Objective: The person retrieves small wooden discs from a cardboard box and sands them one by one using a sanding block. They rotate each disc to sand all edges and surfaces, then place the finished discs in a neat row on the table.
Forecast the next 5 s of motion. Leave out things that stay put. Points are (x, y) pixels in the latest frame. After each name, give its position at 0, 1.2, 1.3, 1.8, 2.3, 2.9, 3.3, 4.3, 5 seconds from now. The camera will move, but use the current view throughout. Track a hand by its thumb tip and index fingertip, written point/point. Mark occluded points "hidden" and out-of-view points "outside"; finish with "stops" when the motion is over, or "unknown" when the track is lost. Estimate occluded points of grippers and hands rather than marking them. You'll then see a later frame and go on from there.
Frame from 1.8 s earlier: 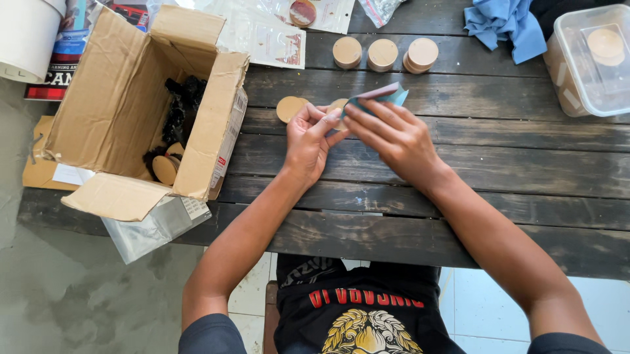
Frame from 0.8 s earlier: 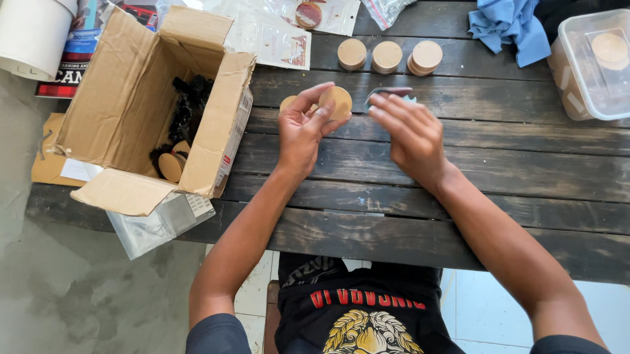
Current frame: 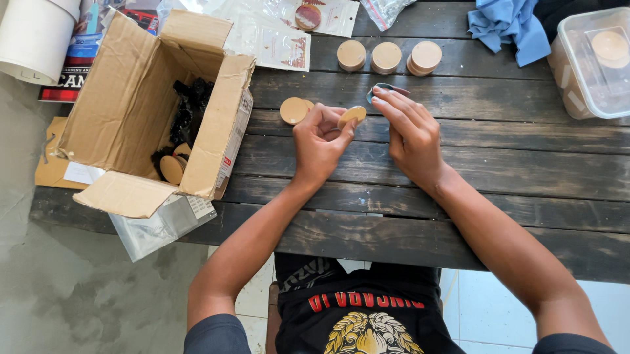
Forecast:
folded sandpaper: (386, 90) (376, 96) (384, 94) (373, 105) (373, 106) (374, 102) (386, 91) (380, 97) (383, 90)
small wooden disc: (351, 117) (355, 121) (357, 119) hidden hidden hidden (363, 124) hidden (355, 118)
left hand: (356, 121)/(344, 123) (358, 127)/(350, 137) (361, 123)/(348, 133) (354, 123)/(350, 124) (353, 123)/(347, 132) (358, 123)/(343, 130) (368, 124)/(352, 140) (355, 121)/(345, 121) (355, 120)/(342, 124)
right hand: (392, 109)/(370, 101) (376, 122)/(351, 109) (385, 112)/(362, 98) (372, 135)/(344, 128) (368, 139)/(343, 132) (372, 135)/(346, 123) (385, 120)/(360, 107) (370, 135)/(345, 123) (388, 113)/(359, 102)

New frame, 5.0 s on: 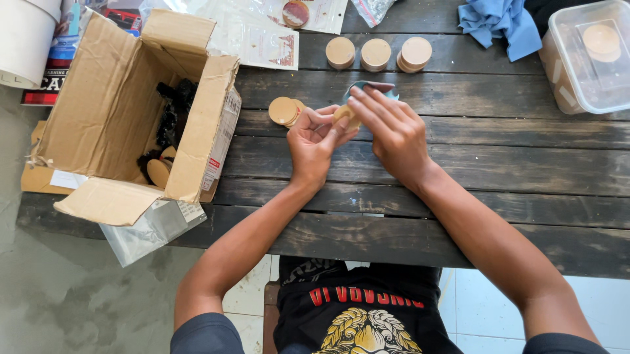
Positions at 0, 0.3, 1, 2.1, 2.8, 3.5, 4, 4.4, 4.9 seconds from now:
folded sandpaper: (371, 89) (374, 87) (382, 75) (403, 62) (405, 59) (406, 59) (402, 60) stops
small wooden disc: (345, 117) (345, 114) (338, 114) (355, 116) (341, 45) stops
left hand: (345, 119)/(333, 124) (341, 114)/(329, 117) (336, 111)/(329, 104) (364, 133)/(350, 101) (348, 59)/(332, 26) (349, 68)/(332, 29) (280, 130)/(286, 91) (288, 134)/(291, 99) (293, 115)/(290, 93)
right hand: (377, 113)/(348, 101) (382, 112)/(355, 100) (396, 96)/(371, 80) (416, 90)/(393, 71) (420, 89)/(394, 69) (419, 88)/(394, 67) (411, 82)/(389, 67) stops

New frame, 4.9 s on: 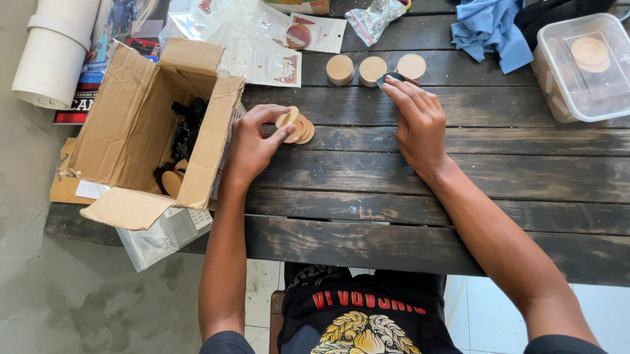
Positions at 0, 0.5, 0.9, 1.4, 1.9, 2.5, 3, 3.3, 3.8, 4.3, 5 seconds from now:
folded sandpaper: (393, 79) (397, 77) (398, 78) (385, 92) (389, 91) (384, 93) (381, 92) (382, 91) (383, 92) (377, 101) (383, 94)
small wooden disc: (287, 119) (365, 108) (365, 111) (365, 115) (371, 114) (367, 113) (368, 116) (368, 113) (366, 114) (365, 116) (362, 118)
left hand: (295, 129)/(292, 109) (367, 110)/(369, 106) (374, 125)/(369, 113) (373, 122)/(369, 111) (378, 123)/(371, 121) (374, 121)/(373, 122) (372, 125)/(372, 126) (370, 124)/(371, 126) (372, 123)/(370, 127) (364, 124)/(360, 131) (367, 124)/(365, 129)
right hand: (403, 98)/(381, 85) (409, 97)/(387, 82) (407, 99)/(388, 85) (390, 105)/(376, 99) (387, 109)/(369, 102) (383, 110)/(366, 102) (381, 113)/(362, 103) (383, 109)/(365, 98) (384, 112)/(364, 103) (368, 125)/(349, 115) (377, 113)/(358, 103)

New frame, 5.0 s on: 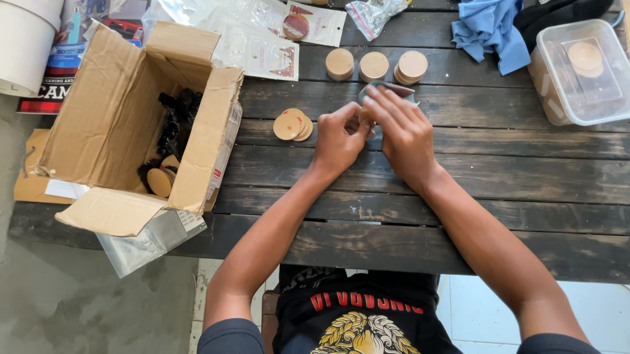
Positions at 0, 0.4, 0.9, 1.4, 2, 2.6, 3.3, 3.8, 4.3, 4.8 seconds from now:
small wooden disc: (365, 115) (364, 102) (365, 106) (363, 111) (367, 108) (367, 105) (366, 108) stops
left hand: (368, 121)/(366, 126) (369, 109)/(369, 98) (368, 108)/(368, 103) (365, 111)/(367, 114) (371, 115)/(366, 122) (370, 112)/(363, 119) (371, 112)/(368, 115) (364, 115)/(362, 113) (365, 114)/(365, 107) (365, 113)/(361, 108)
right hand: (382, 111)/(363, 100) (400, 104)/(382, 86) (384, 109)/(365, 94) (382, 111)/(362, 96) (390, 106)/(372, 88) (389, 104)/(371, 87) (387, 104)/(369, 87) (381, 110)/(362, 97) (390, 108)/(370, 93) (392, 105)/(372, 91)

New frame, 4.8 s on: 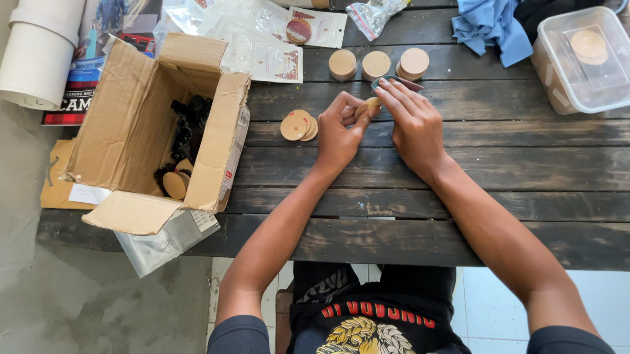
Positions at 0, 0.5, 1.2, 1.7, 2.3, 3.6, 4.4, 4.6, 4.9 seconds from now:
folded sandpaper: (396, 83) (391, 84) (392, 83) (386, 94) (392, 89) (377, 94) (379, 100) (388, 88) (384, 91)
right hand: (397, 103)/(377, 90) (390, 103)/(372, 89) (386, 104)/(368, 93) (384, 119)/(359, 105) (392, 109)/(373, 96) (386, 112)/(371, 102) (378, 127)/(358, 114) (392, 109)/(373, 92) (387, 113)/(365, 101)

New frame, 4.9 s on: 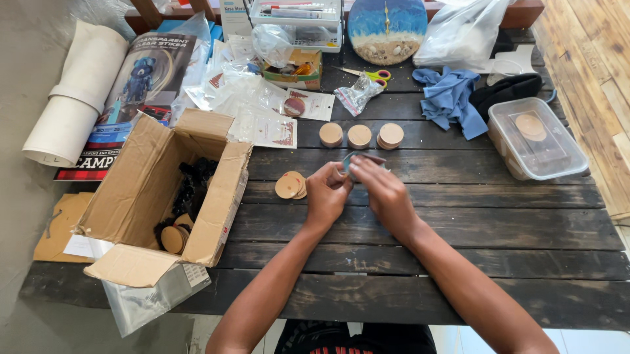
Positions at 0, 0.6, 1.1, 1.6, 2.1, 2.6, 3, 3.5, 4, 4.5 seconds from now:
left hand: (349, 174)/(345, 178) (352, 173)/(349, 166) (351, 177)/(343, 174) (352, 177)/(343, 179) (355, 175)/(347, 177) (349, 173)/(347, 169) (354, 172)/(351, 177) (356, 173)/(347, 178) (358, 173)/(347, 182) (351, 169)/(340, 159)
right hand: (367, 177)/(348, 167) (366, 176)/(349, 169) (360, 180)/(342, 172) (366, 176)/(344, 167) (373, 169)/(354, 157) (362, 182)/(342, 176) (365, 179)/(344, 170) (380, 164)/(363, 153) (372, 169)/(356, 158) (379, 165)/(363, 153)

